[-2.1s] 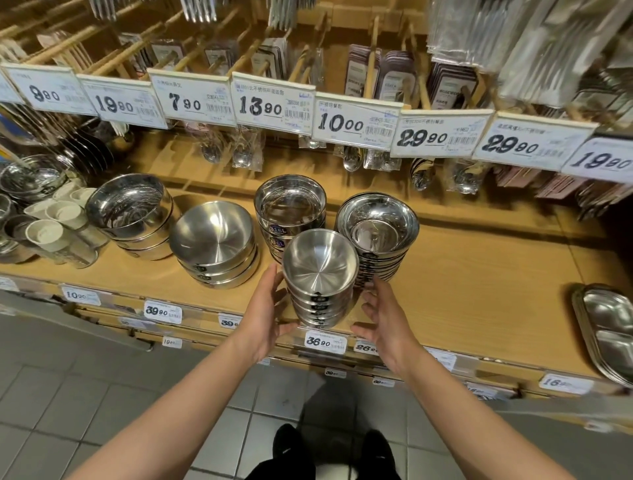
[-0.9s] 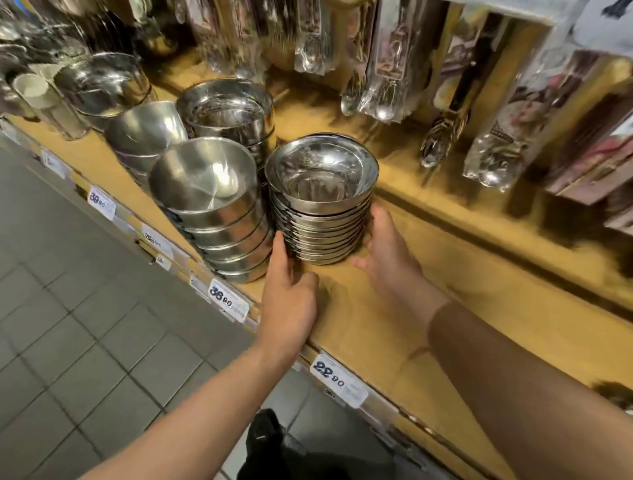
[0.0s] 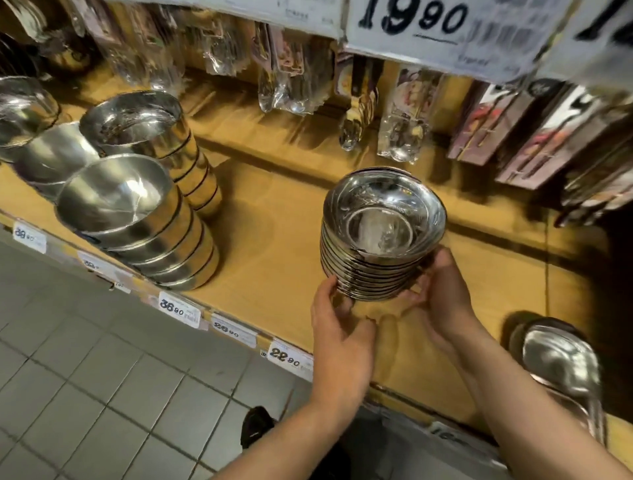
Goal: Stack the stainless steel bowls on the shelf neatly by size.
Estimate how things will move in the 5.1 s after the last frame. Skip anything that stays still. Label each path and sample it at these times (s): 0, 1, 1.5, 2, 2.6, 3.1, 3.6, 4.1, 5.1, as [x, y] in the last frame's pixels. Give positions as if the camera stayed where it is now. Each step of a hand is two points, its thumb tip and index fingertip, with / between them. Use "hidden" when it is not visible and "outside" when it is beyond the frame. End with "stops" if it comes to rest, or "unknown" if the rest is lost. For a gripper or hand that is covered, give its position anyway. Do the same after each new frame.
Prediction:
tall stack of shiny wide-rimmed steel bowls: [382, 232] [451, 243] [457, 245] stops
left hand: [368, 322]/[348, 270] [402, 201]/[421, 220] [408, 197]/[426, 215] [406, 201]/[419, 210] [405, 209]/[417, 193] [402, 204]/[420, 189] [409, 201]/[436, 202] [408, 203]/[439, 199] [401, 208]/[410, 226]
right hand: [429, 246]/[404, 241] [521, 248]/[473, 244] [532, 244]/[492, 236] [544, 243]/[516, 223] [549, 243]/[534, 217] [552, 239]/[545, 215] [542, 244]/[537, 220] [545, 245]/[526, 225] [520, 256]/[493, 248]

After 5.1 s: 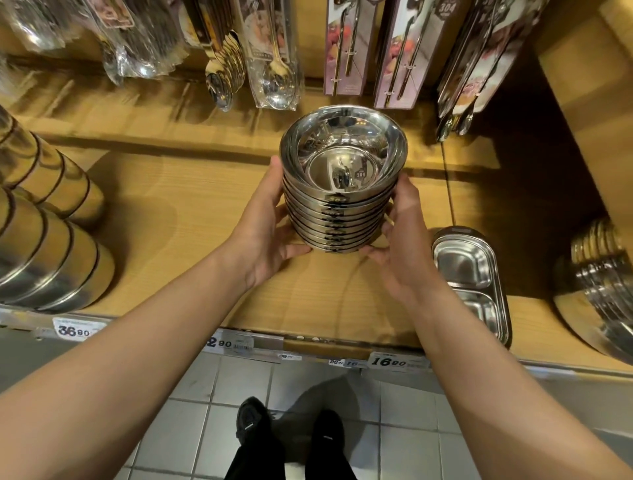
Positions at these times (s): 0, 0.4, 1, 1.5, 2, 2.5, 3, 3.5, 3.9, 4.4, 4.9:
tall stack of shiny wide-rimmed steel bowls: [341, 176] [364, 183] [369, 186] stops
stack of small brushed steel bowls: [44, 251] [44, 251] [44, 251] [44, 251] [44, 251] [36, 236] [119, 211] [203, 164] [195, 159] [185, 158] [194, 155]
left hand: [278, 154]/[304, 174] [302, 162]/[322, 178] [270, 182]/[283, 194] [20, 278]/[57, 274] outside outside [13, 178]/[90, 199] [131, 126]/[186, 159] [128, 122]/[183, 159] [119, 115]/[177, 154] [123, 116]/[161, 140]
right hand: [396, 172]/[367, 170] [422, 183]/[392, 177] [421, 196]/[393, 200] [222, 250]/[211, 257] [11, 260]/[53, 263] [43, 228]/[47, 218] [129, 206]/[94, 195] [234, 157]/[200, 150] [215, 143]/[193, 144] [215, 155]/[173, 152] [231, 162]/[204, 178]

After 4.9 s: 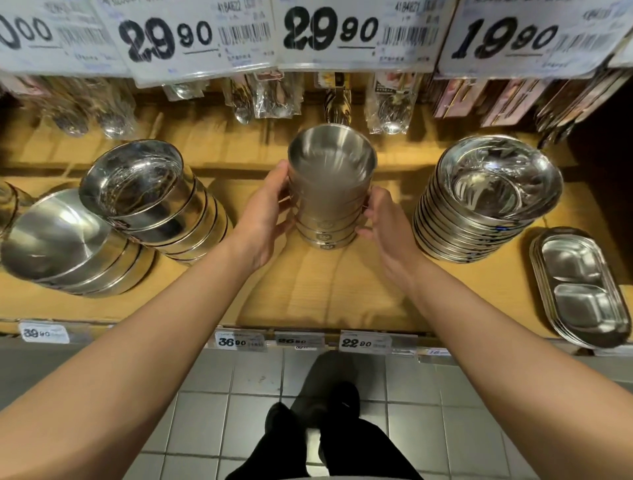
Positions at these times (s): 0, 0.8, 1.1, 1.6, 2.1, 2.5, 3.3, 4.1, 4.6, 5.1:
stack of polished steel bowls with 316L stickers: [154, 200] [154, 200] [154, 200] [154, 200] [154, 200] [161, 200] [214, 179] stops
left hand: [287, 160]/[306, 174] [272, 165]/[295, 174] [276, 155]/[305, 170] [260, 177]/[282, 189] [129, 254]/[146, 259] [121, 215]/[152, 220] [148, 159]/[194, 176] [134, 149]/[179, 162] [142, 152]/[180, 158] [147, 147]/[179, 162]
right hand: [373, 190]/[346, 205] [375, 175]/[358, 190] [369, 167]/[343, 168] [381, 198]/[361, 204] [251, 243]/[245, 236] [173, 204]/[168, 198] [240, 180]/[220, 188] [239, 172]/[231, 173] [230, 169]/[232, 175] [212, 160]/[239, 162]

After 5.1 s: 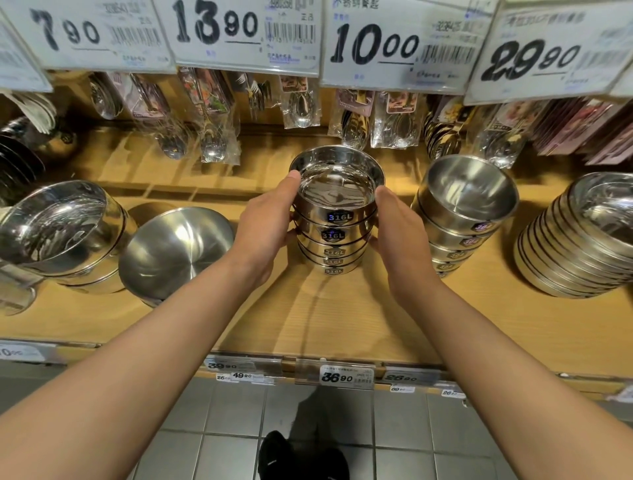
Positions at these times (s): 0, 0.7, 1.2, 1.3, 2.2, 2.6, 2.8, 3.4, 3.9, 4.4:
short stack of large brushed steel bowls: [176, 254] [176, 254] [176, 254] [176, 254] [176, 254] [195, 253] [211, 238] [222, 222] [230, 223] [230, 223]
left hand: [295, 170]/[315, 185] [283, 177]/[299, 187] [293, 180]/[314, 192] [294, 180]/[315, 191] [136, 299]/[154, 306] [136, 243]/[164, 249] [151, 231]/[177, 238] [164, 233]/[168, 241] outside outside/[25, 217]
right hand: [378, 184]/[366, 187] [379, 192]/[359, 200] [370, 194]/[352, 195] [371, 192]/[355, 199] [296, 295]/[286, 291] [223, 243]/[224, 233] [240, 232]/[235, 221] [263, 253]/[251, 256] [170, 285]/[172, 287] [84, 222]/[121, 223]

